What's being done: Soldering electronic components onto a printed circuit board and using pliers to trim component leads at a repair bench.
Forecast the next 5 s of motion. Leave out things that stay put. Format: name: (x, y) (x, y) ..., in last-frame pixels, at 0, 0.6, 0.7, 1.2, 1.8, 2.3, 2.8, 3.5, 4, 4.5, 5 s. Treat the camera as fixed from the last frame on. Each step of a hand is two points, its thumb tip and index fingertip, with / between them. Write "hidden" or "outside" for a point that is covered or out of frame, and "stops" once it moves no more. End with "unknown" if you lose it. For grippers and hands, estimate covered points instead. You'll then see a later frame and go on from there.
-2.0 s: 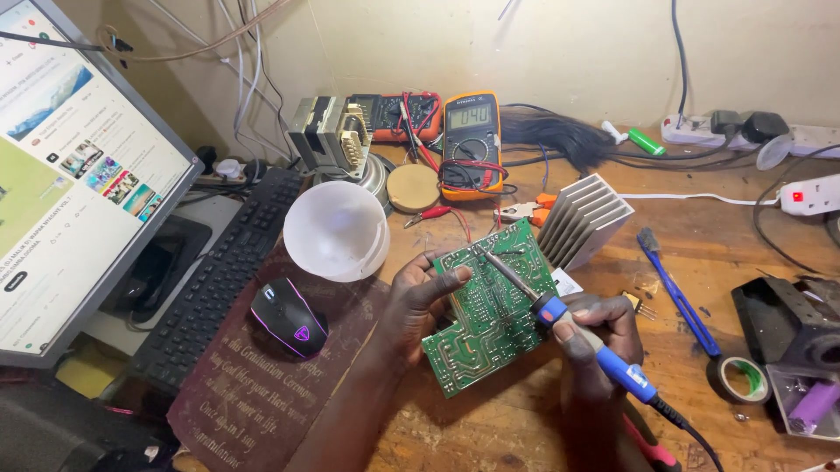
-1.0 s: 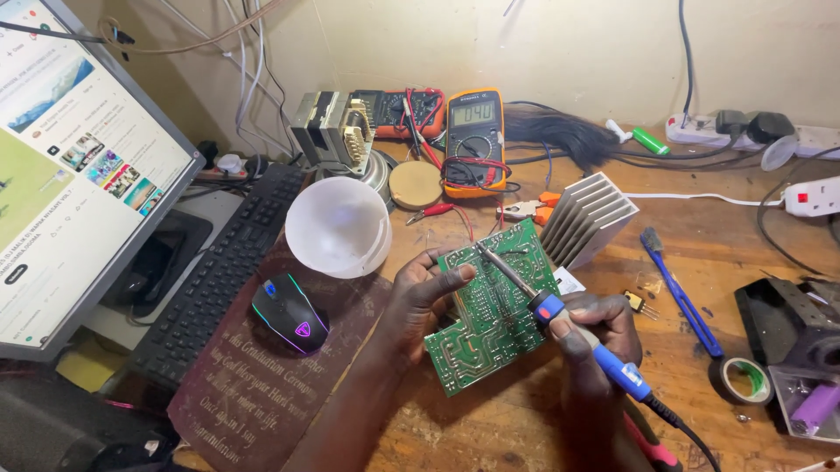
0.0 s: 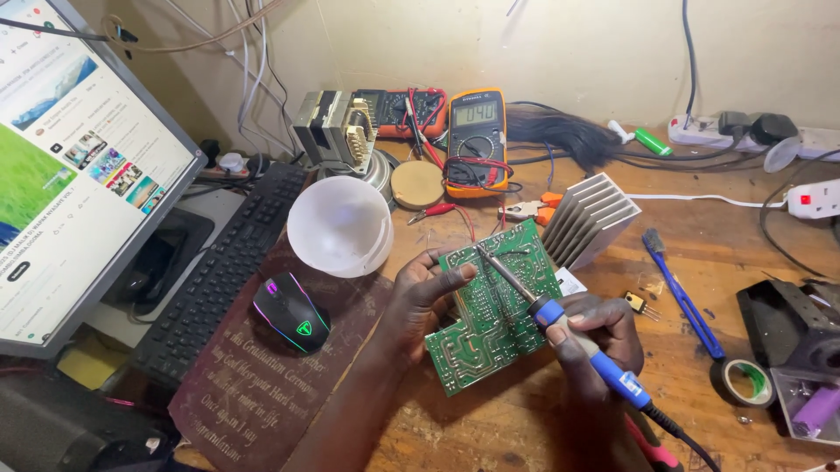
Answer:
blue soldering iron: (563, 328) (569, 328) (573, 325) (583, 311) (594, 305) (588, 309) stops
left hand: (471, 270)/(463, 250) (472, 272)/(462, 253) (473, 273)/(463, 252) (474, 274)/(462, 251) (473, 276)/(460, 255) (456, 261)/(467, 257) (459, 268)/(473, 257) stops
right hand: (560, 333)/(576, 324) (558, 330)/(579, 325) (563, 329)/(582, 326) (568, 320)/(584, 309) (595, 305)/(599, 300) (589, 305)/(592, 301) (597, 307)/(603, 310) (601, 308)/(600, 313) (597, 306)/(600, 311) stops

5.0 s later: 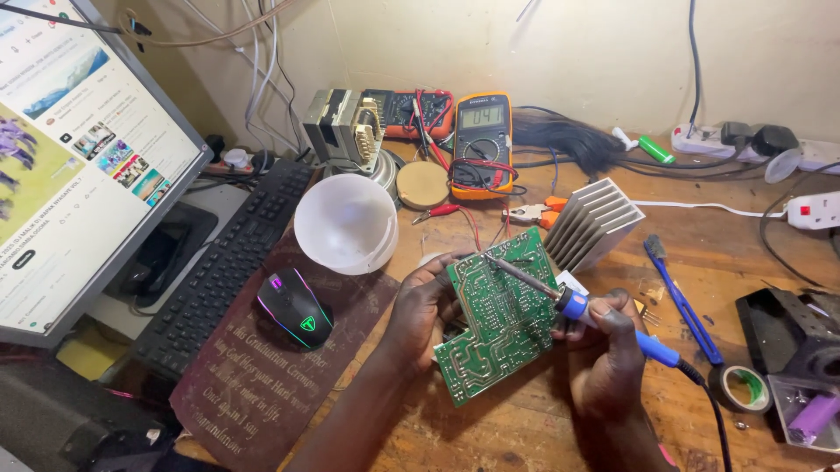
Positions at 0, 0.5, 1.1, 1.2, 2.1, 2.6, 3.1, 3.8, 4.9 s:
green printed circuit board: (501, 313) (500, 314) (501, 320) (500, 320) (505, 326) (521, 332) (527, 331) (530, 331) (535, 328)
blue soldering iron: (592, 316) (589, 314) (593, 318) (592, 318) (585, 328) (578, 325) (608, 335) (601, 340) (583, 355)
left hand: (464, 267)/(471, 255) (462, 266)/(468, 256) (456, 262)/(468, 269) (456, 260)/(459, 279) (445, 279)/(463, 271) (464, 284)/(488, 274) (469, 284)/(481, 274) (474, 286)/(489, 289) (475, 291)/(490, 293)
right hand: (597, 312)/(599, 315) (598, 309)/(597, 315) (599, 315)/(596, 321) (597, 313)/(598, 321) (591, 319)/(592, 318) (583, 320)/(595, 320) (611, 327)/(620, 331) (603, 329)/(616, 335) (577, 348)/(598, 355)

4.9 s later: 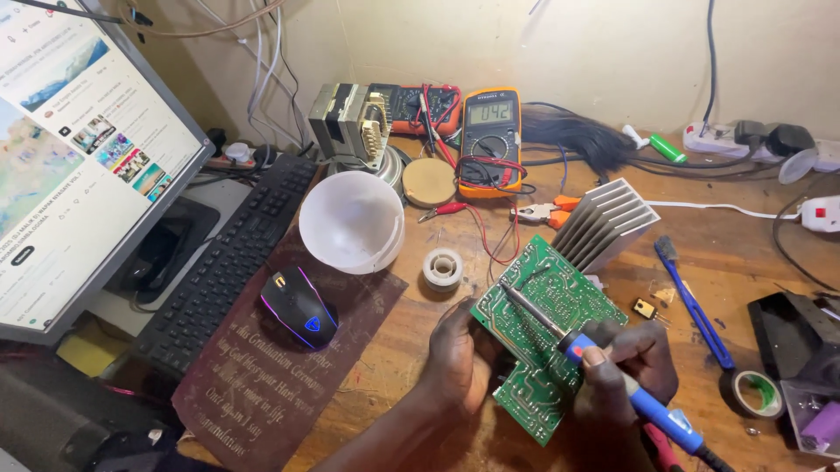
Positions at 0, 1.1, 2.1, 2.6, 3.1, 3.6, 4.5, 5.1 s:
green printed circuit board: (543, 332) (541, 334) (548, 335) (520, 325) (519, 323) (518, 323) (514, 329) (514, 329)
blue soldering iron: (596, 362) (612, 346) (640, 321) (607, 328) (598, 328) (620, 319) (563, 325) (569, 322)
small black transistor: hidden hidden (489, 287) (455, 273) (453, 271) (443, 264) stops
left hand: (482, 293)/(497, 295) (479, 291)/(491, 290) (481, 284)/(487, 294) (448, 275)/(462, 280) (442, 276)/(458, 268) (447, 265)/(446, 270) (442, 264)/(442, 268) (441, 261)/(441, 266)
right hand: (590, 355)/(611, 363) (615, 335)/(626, 339) (664, 320)/(656, 346) (603, 318)/(616, 321) (597, 317)/(610, 323) (624, 321)/(638, 313) (560, 320)/(562, 312) (569, 312)/(567, 315)

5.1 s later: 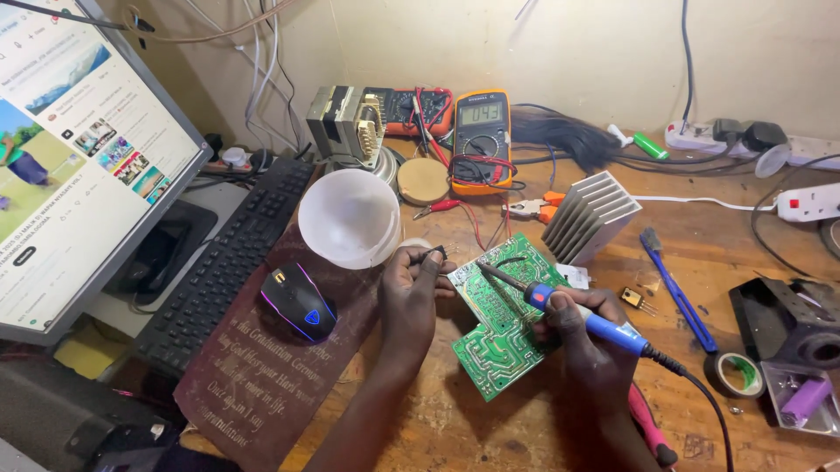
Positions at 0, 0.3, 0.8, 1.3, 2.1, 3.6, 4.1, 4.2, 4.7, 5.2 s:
green printed circuit board: (507, 315) (507, 315) (507, 315) (507, 315) (507, 315) (507, 315) (507, 315) (507, 315) (529, 317) (562, 321)
blue soldering iron: (559, 307) (564, 304) (562, 308) (567, 305) (572, 304) (562, 305) (568, 307) (578, 305) (626, 304) (722, 309)
right hand: (558, 297)/(557, 300) (566, 294)/(562, 297) (565, 296)/(561, 303) (570, 291)/(567, 297) (570, 305)/(572, 296) (567, 298)/(561, 295) (575, 300)/(566, 298) (588, 300)/(580, 299) (644, 305)/(630, 298) (740, 316)/(741, 304)

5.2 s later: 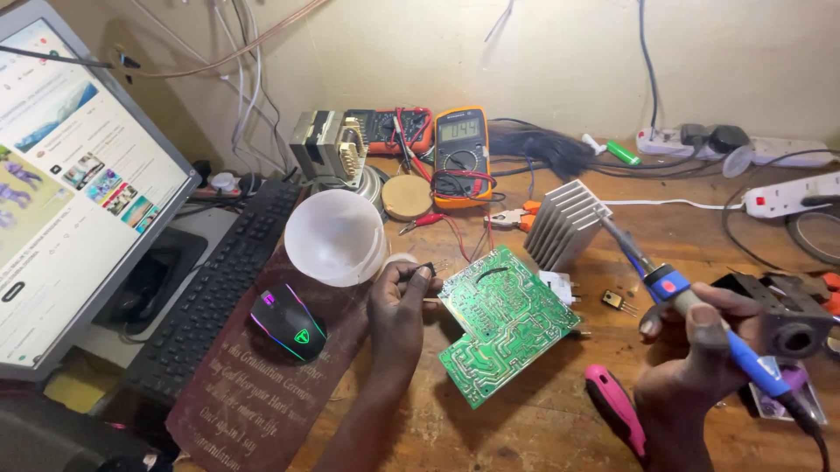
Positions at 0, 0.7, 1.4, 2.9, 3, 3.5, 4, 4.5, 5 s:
blue soldering iron: (685, 304) outside (811, 390) stops
small black transistor: (427, 269) (519, 294) (638, 321) (592, 302) (598, 302) (513, 245) (509, 234) (544, 100) (536, 94)
orange-handled pliers: (520, 218) (520, 218) (520, 218) (520, 218) (520, 218) (518, 216) (573, 182) (582, 145) (572, 146)
left hand: (423, 270)/(426, 273) (519, 299)/(512, 310) (636, 322)/(614, 329) (599, 305)/(602, 301) (607, 303)/(601, 297) (515, 251)/(528, 235) (523, 239)/(531, 225) (562, 106)/(557, 89) (544, 105)/(539, 82)
right hand: (701, 310)/(703, 298) outside (772, 379)/(745, 365) (703, 369)/(701, 340) (702, 366)/(704, 339) (581, 222)/(575, 191) (576, 198)/(587, 193) (565, 172)/(570, 180) (565, 173)/(558, 155)

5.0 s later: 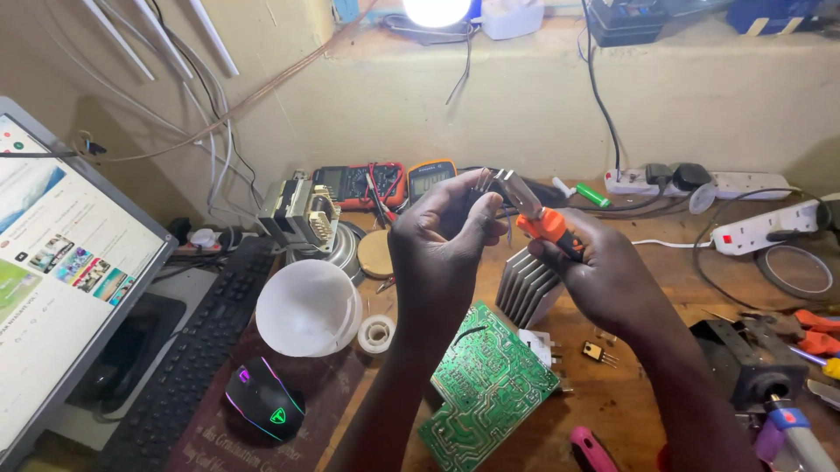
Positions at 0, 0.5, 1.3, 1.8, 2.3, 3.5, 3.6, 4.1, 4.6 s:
small black transistor: (487, 187) (479, 187) (487, 188) (487, 192) (488, 195) (530, 233) (530, 232) (534, 242) (534, 246)
orange-handled pliers: (535, 214) (520, 220) (527, 226) (528, 222) (525, 223) (558, 249) (557, 249) (566, 252) (568, 255)
left hand: (495, 199)/(489, 174) (476, 200)/(479, 173) (488, 204)/(488, 180) (493, 204)/(489, 182) (491, 205)/(492, 184) (531, 250)/(542, 222) (529, 249)/(539, 223) (550, 261)/(553, 232) (557, 265)/(561, 239)
right hand: (527, 247)/(521, 227) (515, 248)/(516, 242) (521, 257)/(528, 246) (513, 247)/(516, 229) (510, 250)/(512, 220) (536, 251)/(548, 226) (535, 255)/(546, 224) (521, 266)/(545, 215) (515, 267)/(542, 223)

